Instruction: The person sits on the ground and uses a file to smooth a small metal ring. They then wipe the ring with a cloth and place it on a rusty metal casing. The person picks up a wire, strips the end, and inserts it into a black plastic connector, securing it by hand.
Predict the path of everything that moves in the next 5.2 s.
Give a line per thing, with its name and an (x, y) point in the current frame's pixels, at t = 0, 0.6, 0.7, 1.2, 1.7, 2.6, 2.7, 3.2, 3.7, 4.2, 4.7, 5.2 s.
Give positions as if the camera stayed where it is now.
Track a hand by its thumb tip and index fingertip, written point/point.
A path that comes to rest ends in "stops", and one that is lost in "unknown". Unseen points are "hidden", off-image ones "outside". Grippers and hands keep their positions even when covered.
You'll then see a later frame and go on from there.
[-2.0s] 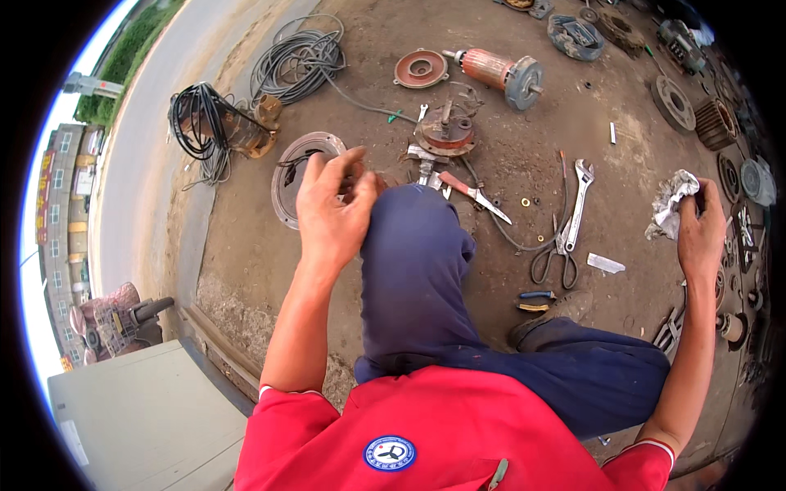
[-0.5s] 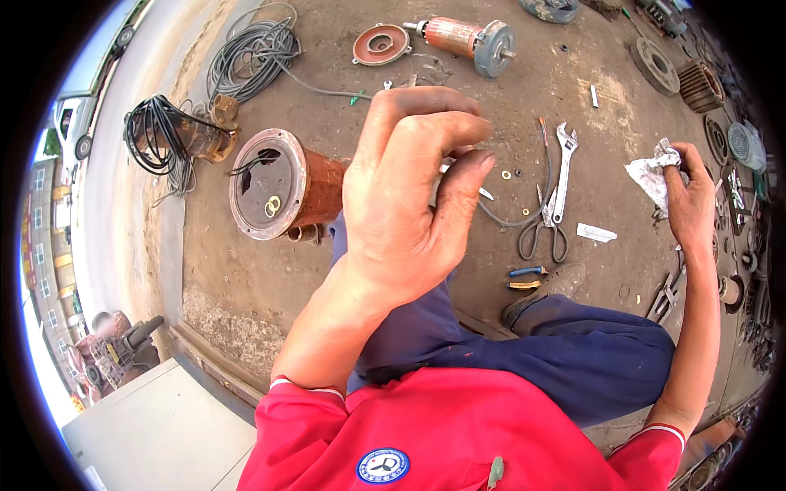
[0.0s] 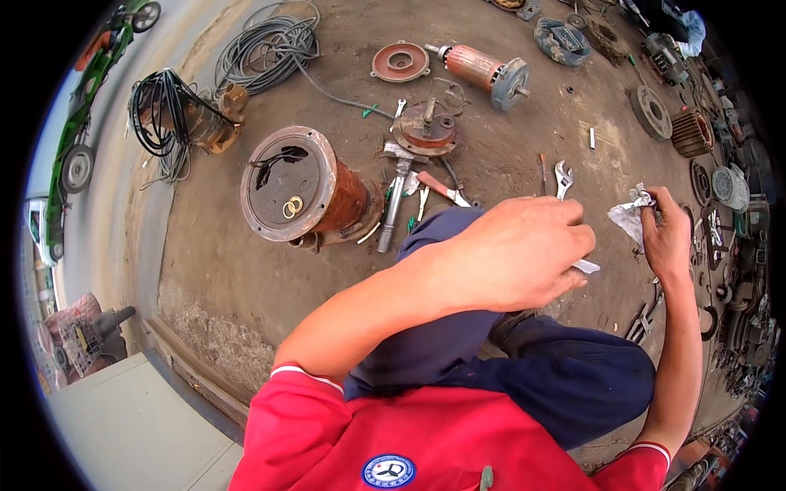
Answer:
crumpled white rag: (631, 215) (538, 262) (532, 263) (540, 233) (533, 196) (514, 195) (536, 199) (529, 191) (530, 163) (488, 214) (499, 213) (535, 198)
round metal pump end cap: (426, 128) (437, 129) (437, 133) (468, 144) (496, 208) (504, 225) (510, 214) (492, 189) (498, 178) (481, 168) stops
left hand: (574, 275)/(574, 247) (439, 139)/(414, 114) (437, 134)/(414, 111) (441, 127)/(450, 130) (472, 189)/(484, 193) (495, 191)/(507, 196) (497, 189)/(510, 195) (477, 176)/(489, 182) (472, 157)/(485, 161) (447, 158)/(461, 163) (438, 168)/(453, 173) (452, 177)/(466, 184)
right hand: (648, 208)/(649, 197) (548, 256)/(549, 249) (544, 257)/(544, 249) (551, 224)/(552, 219) (545, 190)/(542, 186) (524, 191)/(528, 172) (538, 201)/(542, 184) (533, 199)/(541, 186) (535, 171)/(535, 160) (505, 219)/(506, 205) (513, 217)/(516, 206) (545, 199)/(543, 190)

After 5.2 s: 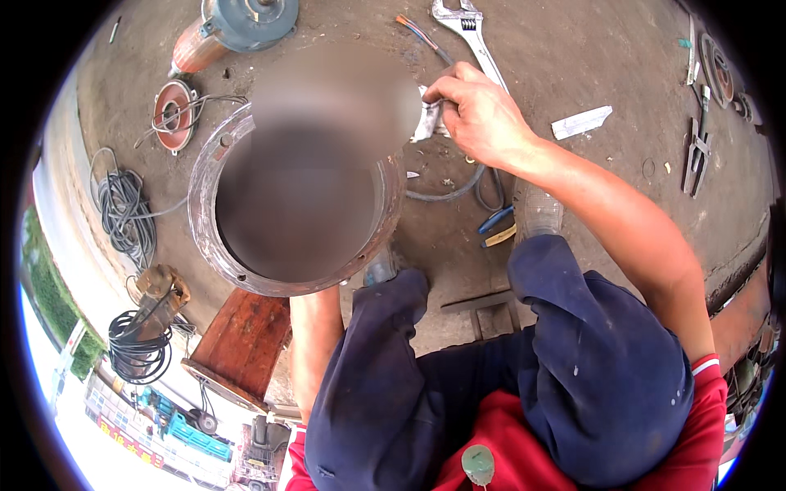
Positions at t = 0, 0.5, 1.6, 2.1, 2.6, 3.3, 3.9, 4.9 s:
crumpled white rag: (427, 118) hidden hidden hidden hidden hidden (446, 152) (446, 152)
round metal pump end cap: (296, 196) (431, 173) (488, 138) stops
rusty red cylindrical motor casing: (241, 344) (241, 344) (238, 352) (233, 353) (224, 351) (214, 332) (213, 321) (218, 342)
left hand: (305, 211)/(328, 191) (375, 157)/(406, 145) (232, 399)/(235, 378) (227, 390)/(231, 378) (200, 380)/(199, 365) (165, 339)/(168, 322) (173, 333)/(181, 315) (204, 477)/(186, 467)
right hand: (444, 104)/(430, 92) (449, 165)/(443, 136) (436, 85)/(427, 48) (179, 350)/(177, 321) (172, 327)/(177, 319) (188, 324)/(190, 292) (514, 231)/(520, 185) (434, 433)/(419, 415)

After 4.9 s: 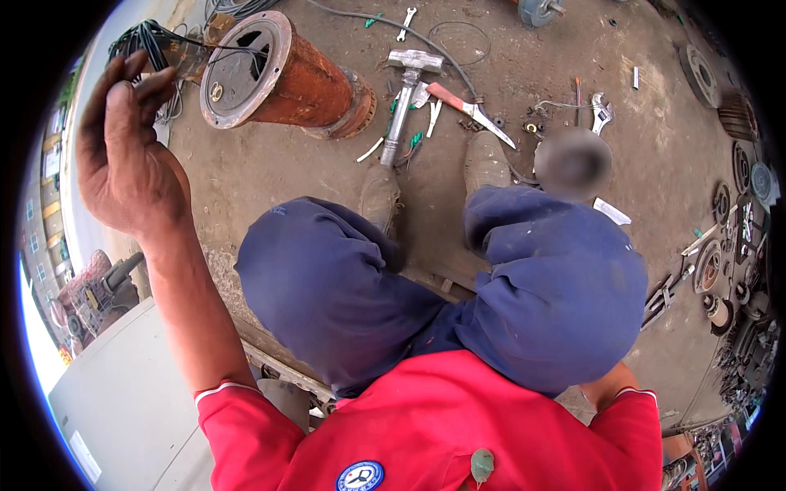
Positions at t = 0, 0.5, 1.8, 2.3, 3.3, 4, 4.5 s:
small dark cable gland fitting: hidden hidden hidden hidden (332, 26) (340, 1) outside
right hand: (501, 280)/(500, 250) (487, 223)/(484, 212) (471, 137)/(468, 132) (459, 130)/(461, 131) (364, 17)/(355, 20) outside/(368, 22) outside

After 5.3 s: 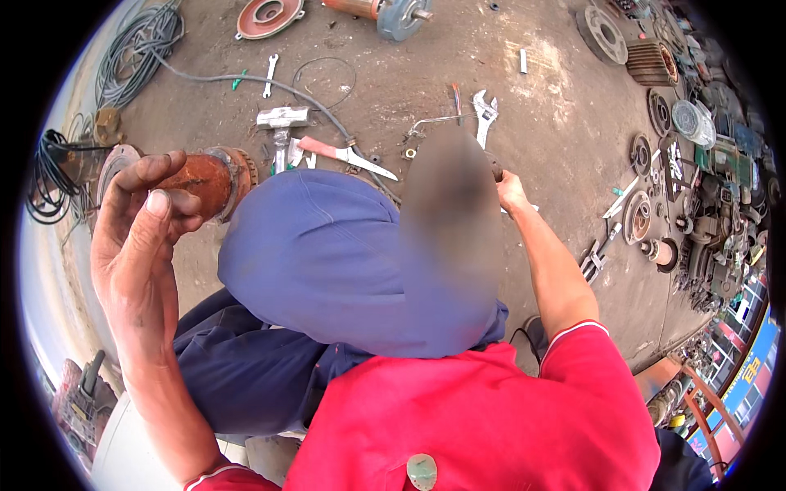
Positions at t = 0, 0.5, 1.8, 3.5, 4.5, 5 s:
round metal pump end cap: (454, 182) (445, 122) (284, 133) (286, 259) stops
grey power cable with stripped wire ends: (338, 125) (338, 125) (338, 125) (338, 125) (402, 149) (246, 200)
left hand: (152, 197)/(163, 160) (149, 201)/(161, 179) (260, 187)/(261, 172) (248, 262)/(267, 258) (282, 154)/(285, 146) (245, 146)/(259, 145)
right hand: (482, 179)/(490, 176) (472, 114)/(496, 104) (285, 119)/(313, 102) (394, 125)/(396, 116) (382, 134)/(390, 125) (408, 193)/(410, 186)

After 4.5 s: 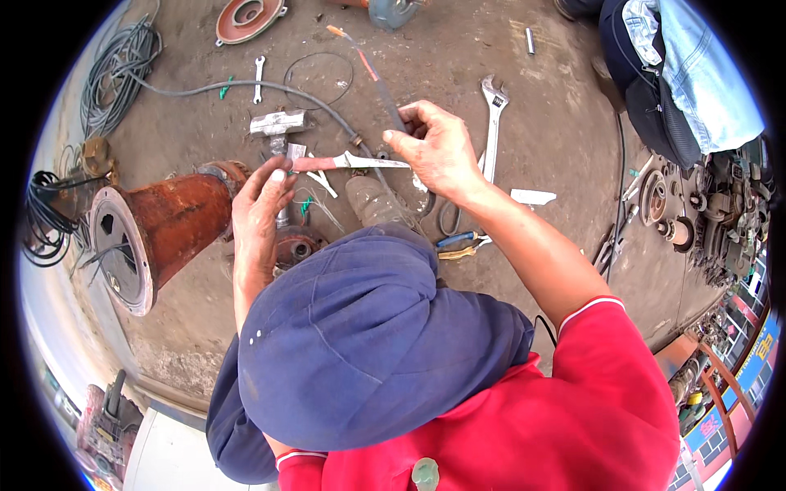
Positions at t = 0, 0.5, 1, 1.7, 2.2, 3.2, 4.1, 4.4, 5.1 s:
grey power cable with stripped wire ends: (411, 147) (243, 213) (227, 226) (165, 184) (130, 428) (160, 479) outside outside outside
pair of small brass rings: (111, 287) (111, 287) (111, 287) (111, 287) (111, 287) (109, 284) (239, 331) (240, 328) (234, 333)
knife with red handle: (346, 162) (346, 162) (324, 155) (320, 113) stops
left hand: (278, 172)/(281, 159) (234, 171)/(250, 165) (218, 182)/(228, 175) (194, 165)/(206, 146) (198, 310)/(198, 297) (179, 355)/(177, 340) (247, 360)/(242, 340) (258, 333)/(248, 322) (234, 329)/(234, 317)
right hand: (388, 136)/(397, 124) (420, 191)/(422, 183) (367, 151)/(367, 146) (410, 197)/(409, 187) (166, 201)/(164, 201) (113, 284)/(111, 269) (226, 315)/(248, 315) (237, 332)/(250, 319) (239, 342)/(245, 332)

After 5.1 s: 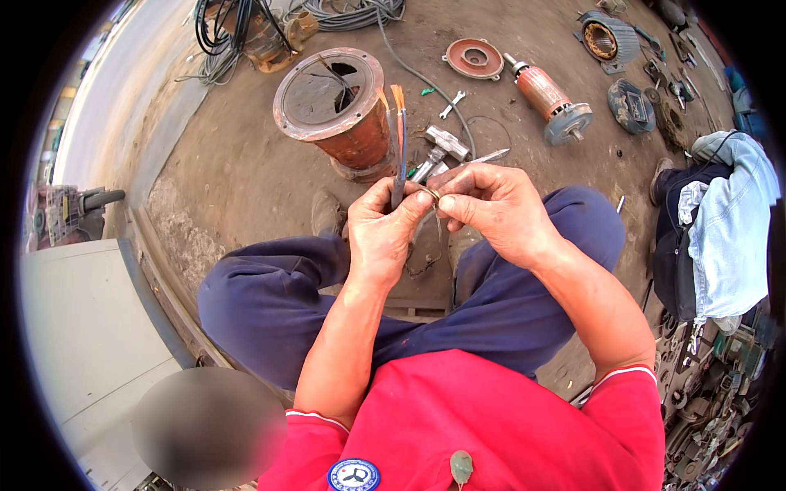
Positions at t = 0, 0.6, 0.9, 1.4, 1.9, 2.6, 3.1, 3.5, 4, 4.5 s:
grey power cable with stripped wire ends: (398, 194) (412, 206) (402, 206) (405, 210) (438, 202) (463, 191) (451, 203) (454, 209) (426, 217) (435, 209)
pair of small brass rings: (431, 195) (434, 200) (427, 209) (425, 208) (500, 141) (474, 163) (459, 184) (460, 184) (448, 205) (440, 206)
left hand: (424, 196)/(422, 193) (438, 207)/(434, 202) (434, 200)/(431, 200) (428, 209)/(430, 204) (435, 214)/(439, 203) (432, 219)/(455, 180) (439, 215)/(446, 196) (447, 220)/(447, 216) (441, 222)/(439, 215) (435, 209)/(438, 206)
right hand: (442, 198)/(440, 201) (441, 210)/(434, 189) (436, 222)/(427, 196) (436, 223)/(428, 198) (520, 145)/(506, 119) (485, 178)/(481, 129) (467, 202)/(466, 136) (468, 201)/(468, 133) (460, 215)/(453, 148) (447, 219)/(444, 160)

